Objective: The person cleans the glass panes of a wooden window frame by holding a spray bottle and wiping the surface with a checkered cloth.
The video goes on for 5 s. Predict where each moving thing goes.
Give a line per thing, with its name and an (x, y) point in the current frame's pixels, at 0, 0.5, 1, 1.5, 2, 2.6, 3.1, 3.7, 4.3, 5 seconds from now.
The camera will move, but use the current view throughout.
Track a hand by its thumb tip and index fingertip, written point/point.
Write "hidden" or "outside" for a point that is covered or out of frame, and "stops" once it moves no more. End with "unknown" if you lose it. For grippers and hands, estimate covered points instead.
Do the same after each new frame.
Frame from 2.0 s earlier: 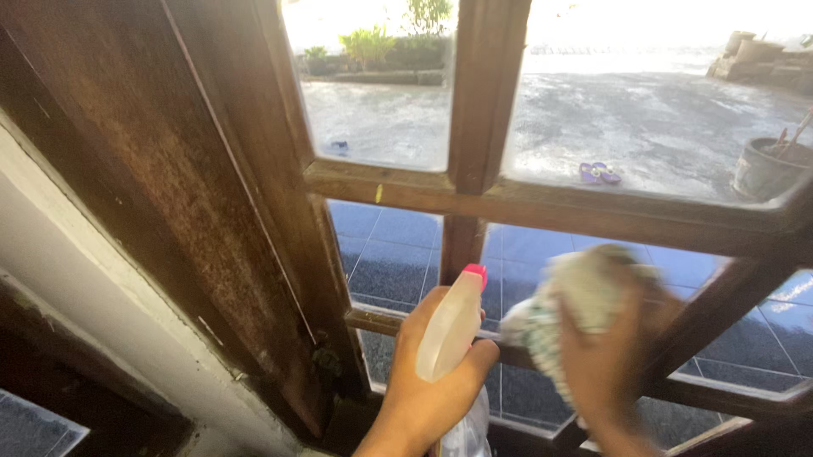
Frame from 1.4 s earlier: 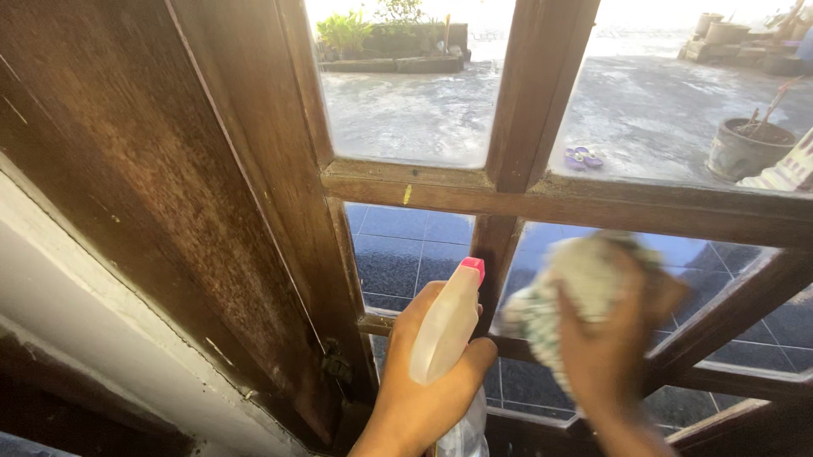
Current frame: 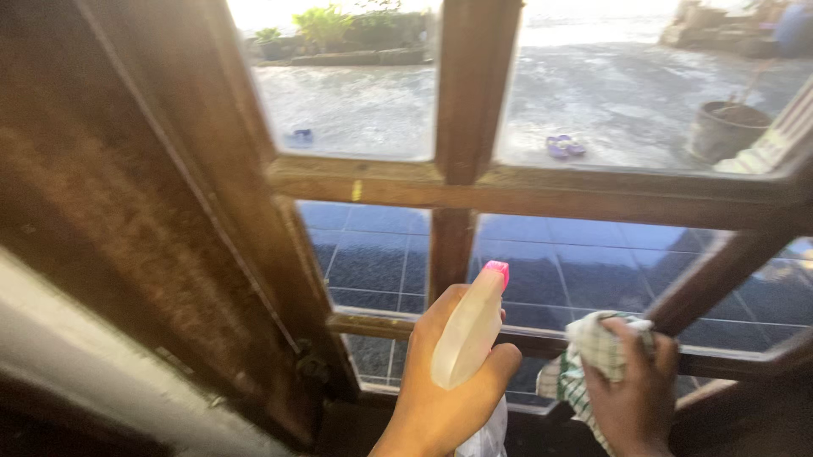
clear spray bottle with pink nozzle: (473, 374) (510, 368) (506, 366) (504, 371) (520, 372) (496, 358) (490, 340) (521, 337) (500, 328) (487, 328)
green and white checkered cloth: (592, 362) (612, 328) (584, 296) (626, 317) (595, 325) (625, 352) (614, 336) (629, 318) (612, 307) (588, 280)
left hand: (507, 353)/(501, 309) (552, 355)/(542, 309) (546, 359)/(540, 309) (545, 364)/(538, 323) (562, 367)/(553, 323) (535, 366)/(541, 313) (528, 341)/(531, 306) (560, 338)/(553, 299) (541, 329)/(536, 288) (529, 329)/(520, 293)
right hand: (578, 364)/(597, 321) (597, 314)/(659, 281) (558, 287)/(627, 257) (631, 290)/(710, 289) (563, 321)/(609, 290) (605, 331)/(665, 306) (600, 324)/(653, 298) (609, 304)/(673, 277) (594, 291)/(660, 272) (566, 266)/(636, 254)

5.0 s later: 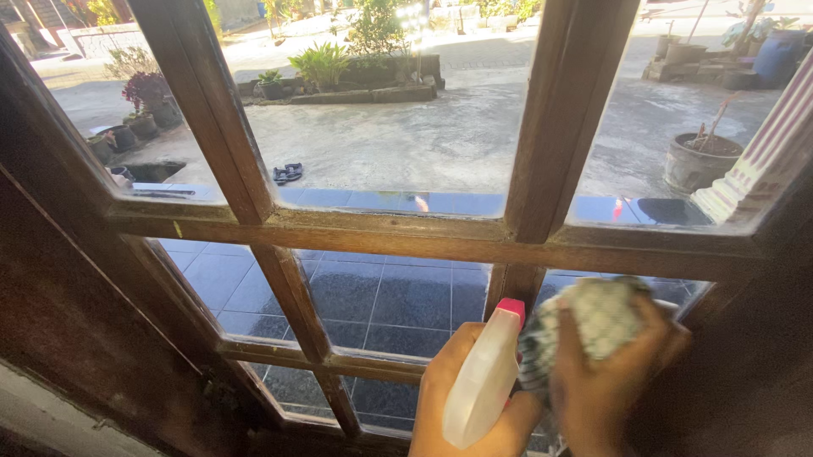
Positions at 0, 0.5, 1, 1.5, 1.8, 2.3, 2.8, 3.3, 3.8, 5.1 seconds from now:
clear spray bottle with pink nozzle: (480, 394) (475, 390) (470, 389) (472, 385) (479, 383) (489, 381) (491, 386) (484, 396) (462, 412) (284, 431)
green and white checkered cloth: (584, 333) (609, 343) (604, 368) (550, 394) (566, 384) (621, 375) (614, 374) (604, 357) (566, 351) (425, 398)
left hand: (524, 396)/(513, 354) (517, 397)/(513, 342) (510, 393)/(505, 342) (516, 391)/(508, 350) (523, 391)/(515, 348) (530, 387)/(523, 352) (532, 385)/(527, 347) (527, 393)/(521, 348) (503, 406)/(498, 354) (312, 432)/(319, 373)
right hand: (561, 318)/(630, 306) (583, 331)/(653, 307) (593, 381)/(631, 343) (537, 411)/(549, 375) (555, 389)/(591, 359) (614, 367)/(649, 342) (611, 362)/(658, 334) (579, 349)/(625, 313) (549, 342)/(585, 303) (405, 408)/(440, 367)

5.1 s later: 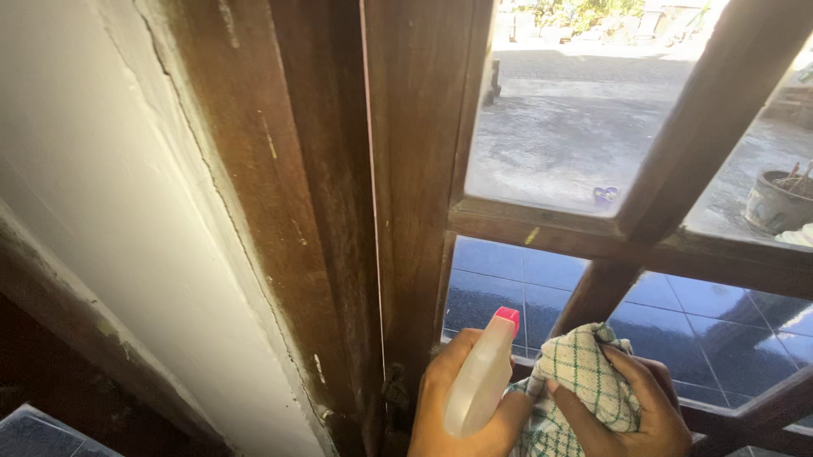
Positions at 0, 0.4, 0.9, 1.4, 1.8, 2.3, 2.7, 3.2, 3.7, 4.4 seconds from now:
clear spray bottle with pink nozzle: (480, 391) (466, 394) (494, 407) (520, 416) (511, 412) (486, 376) (478, 372) (477, 371) (479, 360) (473, 350)
green and white checkered cloth: (582, 385) (562, 380) (569, 351) (588, 348) (581, 348) (564, 340) (556, 336) (555, 338) (567, 303) (573, 293)
left hand: (515, 396)/(509, 343) (503, 379)/(495, 343) (529, 366)/(518, 323) (555, 361)/(532, 330) (541, 358)/(521, 318) (523, 341)/(511, 309) (511, 342)/(505, 311) (514, 336)/(507, 314) (512, 345)/(511, 307) (504, 340)/(500, 307)
right hand: (559, 391)/(598, 358) (542, 380)/(584, 341) (554, 338)/(588, 302) (570, 334)/(601, 294) (564, 334)/(592, 294) (552, 320)/(582, 291) (542, 316)/(575, 288) (538, 321)/(573, 294) (552, 297)/(594, 265) (565, 294)/(595, 261)

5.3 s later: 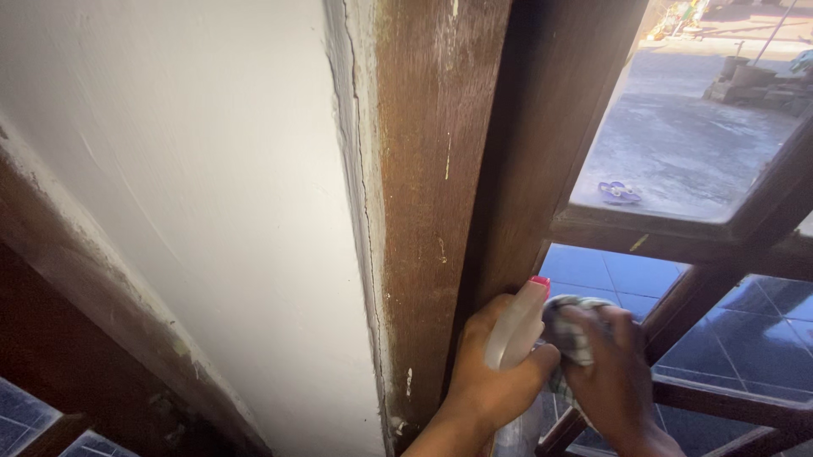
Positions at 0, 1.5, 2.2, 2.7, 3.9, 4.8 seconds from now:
clear spray bottle with pink nozzle: (518, 364) (513, 363) (526, 349) (503, 276) (511, 204) (523, 136)
green and white checkered cloth: (572, 333) (560, 335) (589, 319) (646, 242) (585, 184) (625, 103)
left hand: (547, 353)/(540, 312) (545, 354)/(535, 316) (557, 352)/(553, 305) (544, 277)/(535, 241) (555, 213)/(543, 166) (610, 74)/(560, 73)
right hand: (562, 360)/(565, 309) (541, 365)/(549, 322) (569, 327)/(574, 276) (629, 259)/(657, 194) (592, 216)/(573, 163) (605, 125)/(614, 56)

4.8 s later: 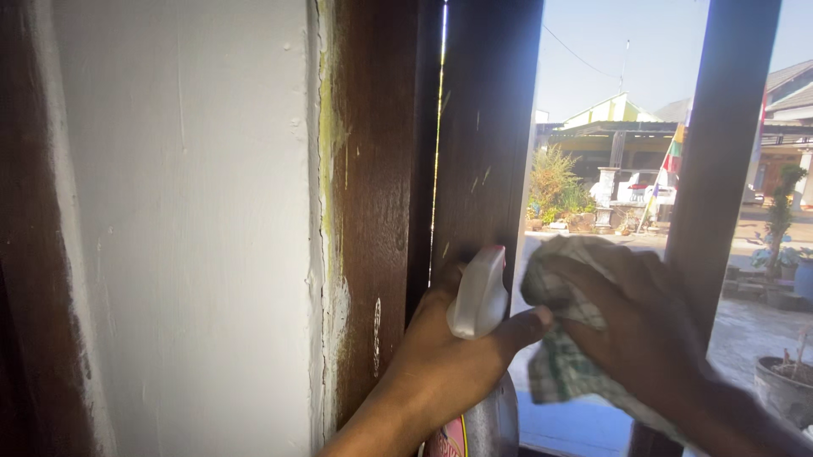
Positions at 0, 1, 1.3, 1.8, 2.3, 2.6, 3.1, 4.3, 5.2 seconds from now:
clear spray bottle with pink nozzle: (476, 362) (481, 355) (476, 346) (492, 260) (505, 226) (508, 214) (495, 186) (477, 9) outside
green and white checkered cloth: (578, 317) (589, 371) (550, 384) (651, 240) (680, 178) (603, 238) (571, 243) (657, 30) outside
left hand: (542, 319)/(507, 300) (548, 292)/(505, 256) (546, 289)/(501, 242) (549, 250)/(510, 236) (575, 240)/(525, 200) (589, 201)/(541, 158) (595, 156)/(564, 114) outside outside
right hand: (565, 334)/(558, 277) (595, 403)/(558, 354) (548, 428)/(520, 378) (645, 250)/(640, 168) (658, 164)/(666, 72) (602, 236)/(587, 194) (586, 243)/(580, 199) (661, 40)/outside outside

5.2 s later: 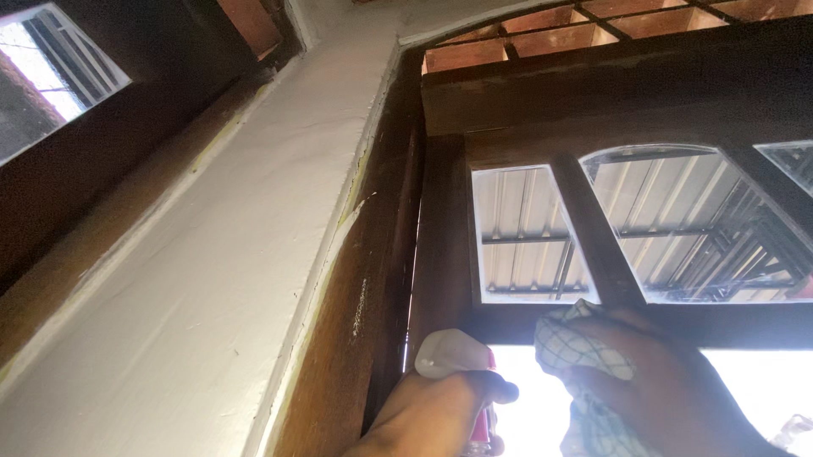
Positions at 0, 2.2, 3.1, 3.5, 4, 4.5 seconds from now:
clear spray bottle with pink nozzle: (465, 394) (473, 422) (585, 413) (601, 400) (586, 374) (587, 368)
green and white checkered cloth: (582, 368) (573, 418) (711, 396) (715, 372) (719, 345) (757, 346)
left hand: (512, 391)/(509, 380) (519, 368)/(520, 362) (640, 393)/(628, 390) (656, 390)/(639, 387) (655, 383)/(638, 382) (658, 377)/(638, 376)
right hand: (578, 382)/(575, 337) (568, 439)/(563, 386) (697, 406)/(701, 349) (698, 378)/(696, 324) (694, 340)/(708, 291) (718, 352)/(715, 333)

